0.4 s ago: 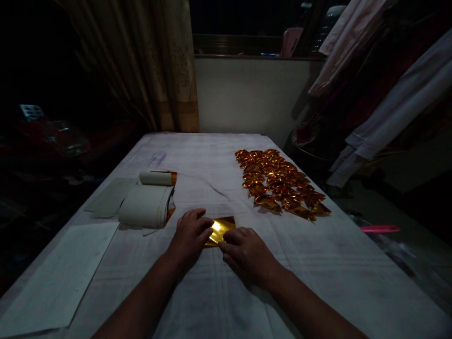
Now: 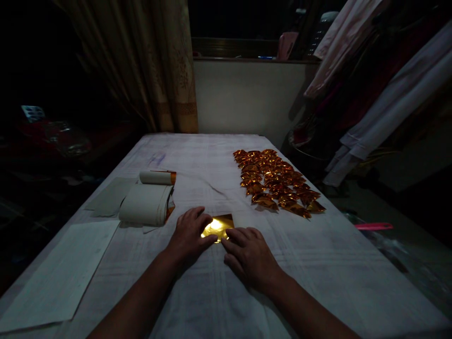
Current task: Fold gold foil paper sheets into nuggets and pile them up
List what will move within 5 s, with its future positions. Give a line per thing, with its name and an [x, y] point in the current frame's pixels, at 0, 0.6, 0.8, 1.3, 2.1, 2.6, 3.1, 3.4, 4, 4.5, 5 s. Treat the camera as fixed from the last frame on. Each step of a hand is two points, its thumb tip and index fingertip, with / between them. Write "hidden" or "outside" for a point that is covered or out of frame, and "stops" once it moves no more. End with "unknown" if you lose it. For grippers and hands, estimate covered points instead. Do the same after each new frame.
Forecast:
left hand: [212, 235]/[211, 224] [216, 237]/[213, 220] [215, 235]/[214, 220] [212, 234]/[212, 217] [222, 238]/[223, 217] [211, 236]/[215, 222] [206, 232]/[209, 216] [207, 231]/[210, 216] [205, 232]/[208, 216] [210, 230]/[214, 210] [217, 236]/[220, 232]
right hand: [225, 255]/[220, 242] [227, 230]/[220, 217] [225, 229]/[222, 213] [226, 230]/[224, 213] [226, 229]/[223, 214] [230, 228]/[229, 212] [219, 231]/[218, 214] [230, 232]/[227, 215] [230, 232]/[228, 215] [230, 232]/[228, 215] [230, 238]/[226, 227]

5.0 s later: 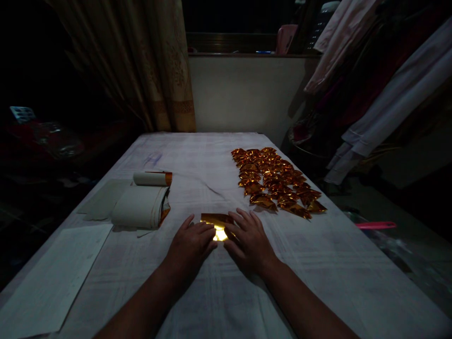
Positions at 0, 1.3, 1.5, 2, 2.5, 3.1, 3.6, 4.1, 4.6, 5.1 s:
left hand: [213, 239]/[217, 235] [203, 227]/[199, 236] [203, 228]/[198, 236] [204, 227]/[199, 236] [200, 226]/[199, 229] [215, 244]/[220, 232] [198, 247]/[206, 234] [199, 247]/[208, 234] stops
right hand: [227, 241]/[223, 229] [233, 227]/[233, 233] [233, 227]/[234, 233] [233, 228]/[234, 233] [233, 228]/[232, 222] [232, 228]/[232, 227] [234, 227]/[231, 222] [214, 255]/[213, 232] [218, 248]/[219, 225] [228, 250]/[227, 227]

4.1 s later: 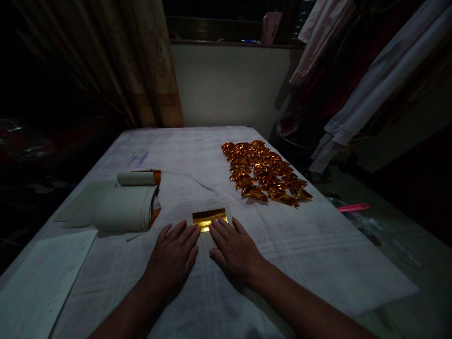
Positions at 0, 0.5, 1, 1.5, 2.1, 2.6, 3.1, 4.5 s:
left hand: [193, 245]/[201, 231] [196, 245]/[202, 232] [197, 244]/[202, 231] [211, 247]/[211, 229] [196, 231]/[192, 236] [197, 229]/[195, 220] [186, 229]/[194, 224] [210, 208]/[210, 209]
right hand: [208, 251]/[206, 228] [212, 244]/[212, 221] [222, 244]/[220, 222] [222, 245]/[221, 221] [225, 231]/[222, 230] [228, 225]/[225, 219] [228, 223]/[221, 213] [235, 215]/[220, 205]

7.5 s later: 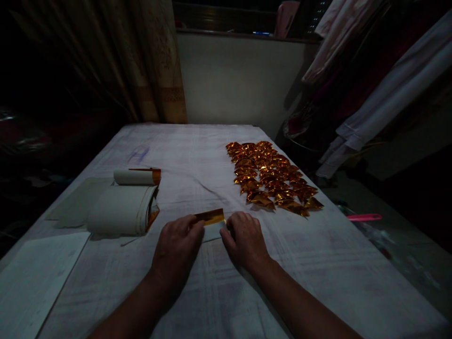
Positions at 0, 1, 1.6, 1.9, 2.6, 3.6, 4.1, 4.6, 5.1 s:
left hand: [197, 234]/[202, 225] [196, 263]/[202, 236] [199, 259]/[204, 237] [217, 264]/[216, 236] [198, 238]/[194, 218] [194, 241]/[198, 239] [189, 231]/[188, 227] [185, 229]/[182, 210] [207, 253]/[209, 226]
right hand: [225, 229]/[228, 230] [217, 235]/[212, 221] [220, 257]/[217, 229] [219, 257]/[217, 228] [228, 230]/[225, 215] [227, 234]/[220, 228] [228, 225]/[226, 227] [228, 218]/[227, 221] [225, 234]/[221, 215]

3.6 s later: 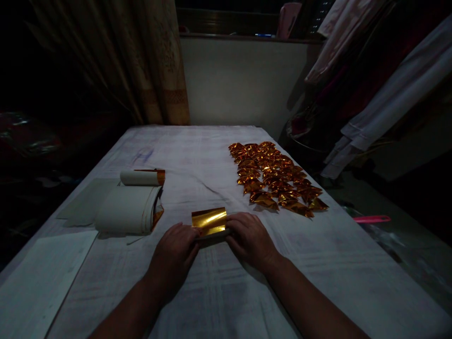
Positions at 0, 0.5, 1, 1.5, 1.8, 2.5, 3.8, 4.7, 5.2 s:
gold foil paper sheet: [210, 224] [209, 226] [214, 232] [215, 232] [213, 234] [212, 233] [209, 225] stops
left hand: [198, 241]/[202, 239] [193, 231]/[192, 227] [189, 229]/[187, 209] [211, 252]/[212, 226] [208, 249]/[210, 226] [204, 249]/[211, 240] [216, 259]/[221, 236] stops
right hand: [230, 234]/[223, 228] [231, 225]/[229, 227] [231, 219]/[231, 221] [229, 234]/[225, 215] [233, 233]/[220, 226] [221, 244]/[217, 242] [224, 227]/[224, 232] [224, 226]/[226, 231] [223, 227]/[221, 227]

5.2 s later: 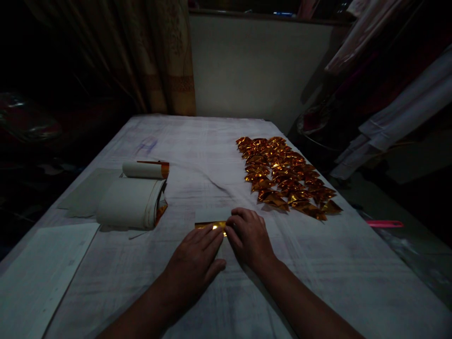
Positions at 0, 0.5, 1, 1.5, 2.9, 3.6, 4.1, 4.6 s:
left hand: [222, 258]/[227, 236] [219, 257]/[225, 237] [195, 257]/[201, 239] [193, 254]/[200, 240] [198, 232]/[200, 233] [209, 235]/[209, 237] [209, 231]/[207, 236] [210, 230]/[206, 236]
right hand: [229, 225]/[227, 225] [225, 225]/[228, 223] [228, 226]/[227, 220] [209, 261]/[208, 229] [223, 233]/[223, 214] [219, 237]/[216, 236] [220, 233]/[218, 237] [218, 232]/[220, 236]

